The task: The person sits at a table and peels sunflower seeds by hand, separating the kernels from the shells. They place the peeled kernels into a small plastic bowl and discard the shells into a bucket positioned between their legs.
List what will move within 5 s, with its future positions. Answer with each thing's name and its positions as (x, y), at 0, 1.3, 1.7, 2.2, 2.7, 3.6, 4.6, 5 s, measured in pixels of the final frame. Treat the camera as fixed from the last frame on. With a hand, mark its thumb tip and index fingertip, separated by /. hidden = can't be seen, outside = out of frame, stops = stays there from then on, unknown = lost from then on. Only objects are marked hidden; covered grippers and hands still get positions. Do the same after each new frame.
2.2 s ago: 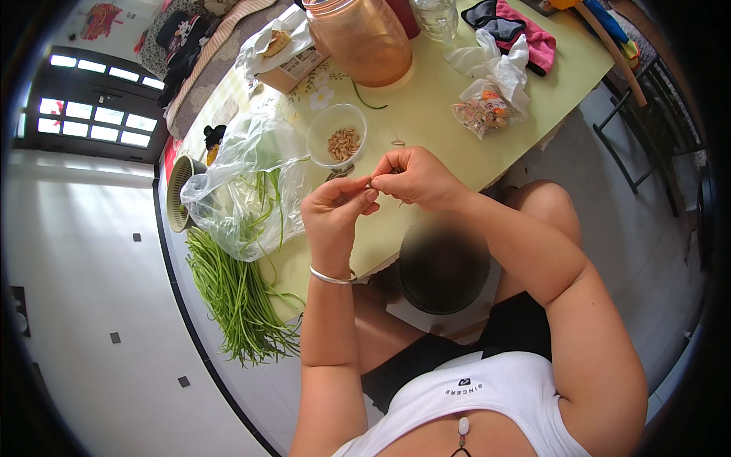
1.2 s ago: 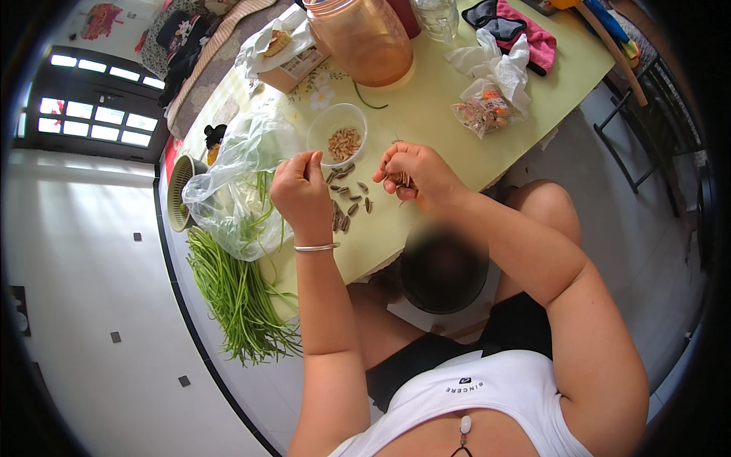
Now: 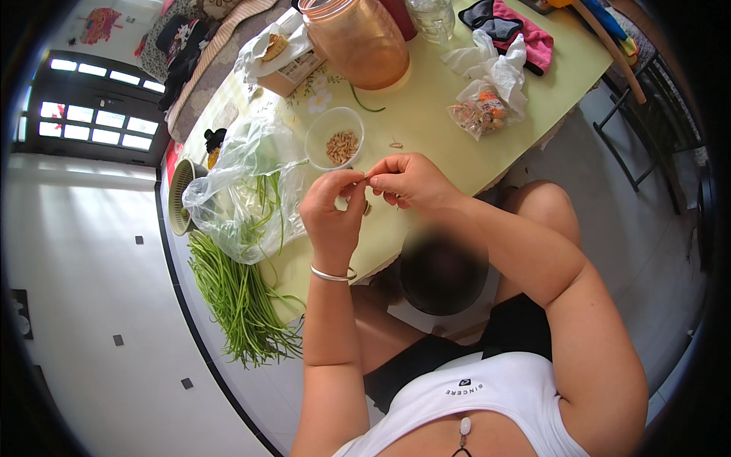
left hand: (360, 181)/(357, 174) (370, 192)/(372, 181) (371, 191)/(366, 177) (363, 183)/(362, 174) (365, 186)/(362, 181) (343, 177)/(337, 174) (355, 187)/(354, 183) (359, 183)/(357, 178)
right hand: (374, 183)/(371, 185) (375, 189)/(376, 188) (380, 183)/(379, 184) (383, 176)/(378, 176) (375, 180)/(374, 183) (398, 155)/(392, 160) (378, 167)/(381, 171) (378, 180)/(376, 182)

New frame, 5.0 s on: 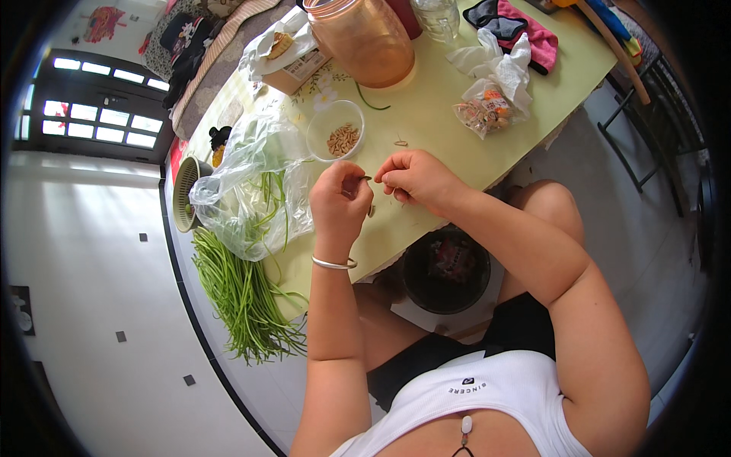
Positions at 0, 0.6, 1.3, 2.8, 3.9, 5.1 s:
left hand: (363, 182)/(361, 176) (377, 185)/(377, 171) (373, 186)/(374, 174) (338, 163)/(337, 163) (372, 178)/(370, 169) (380, 185)/(374, 174)

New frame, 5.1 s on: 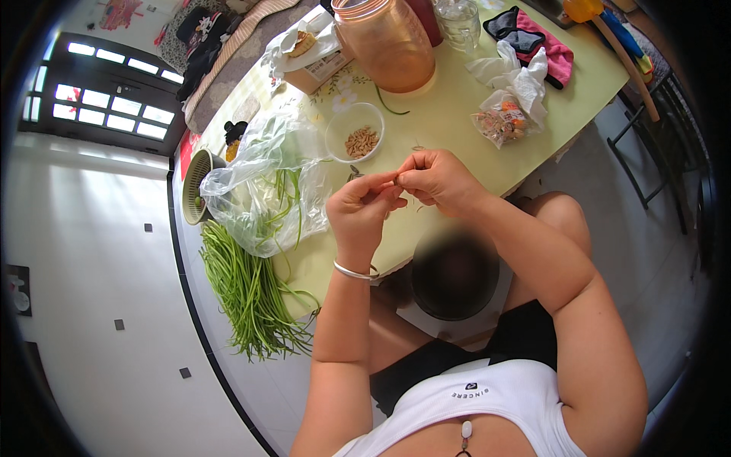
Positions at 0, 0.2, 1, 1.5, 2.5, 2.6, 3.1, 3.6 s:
handful of sunflower seed shells: hidden hidden hidden (419, 185) (434, 162) (435, 163) (421, 184) hidden
sunflower seed: (396, 178) (393, 176) (391, 182) (349, 157) (344, 142) hidden hidden hidden
sunflower seed: hidden hidden hidden hidden hidden (350, 180) (371, 177) (394, 174)
left hand: (397, 188)/(392, 177) (392, 185)/(386, 173) (388, 185)/(385, 175) (343, 161)/(341, 154) (341, 158)/(342, 148) (332, 168)/(329, 161) (359, 179)/(357, 175) (390, 176)/(393, 171)
right hand: (403, 178)/(403, 182) (402, 177)/(401, 177) (400, 180)/(398, 182) (402, 167)/(399, 170) (430, 149)/(419, 145) (428, 148)/(418, 147) (402, 165)/(398, 170) (401, 174)/(400, 176)

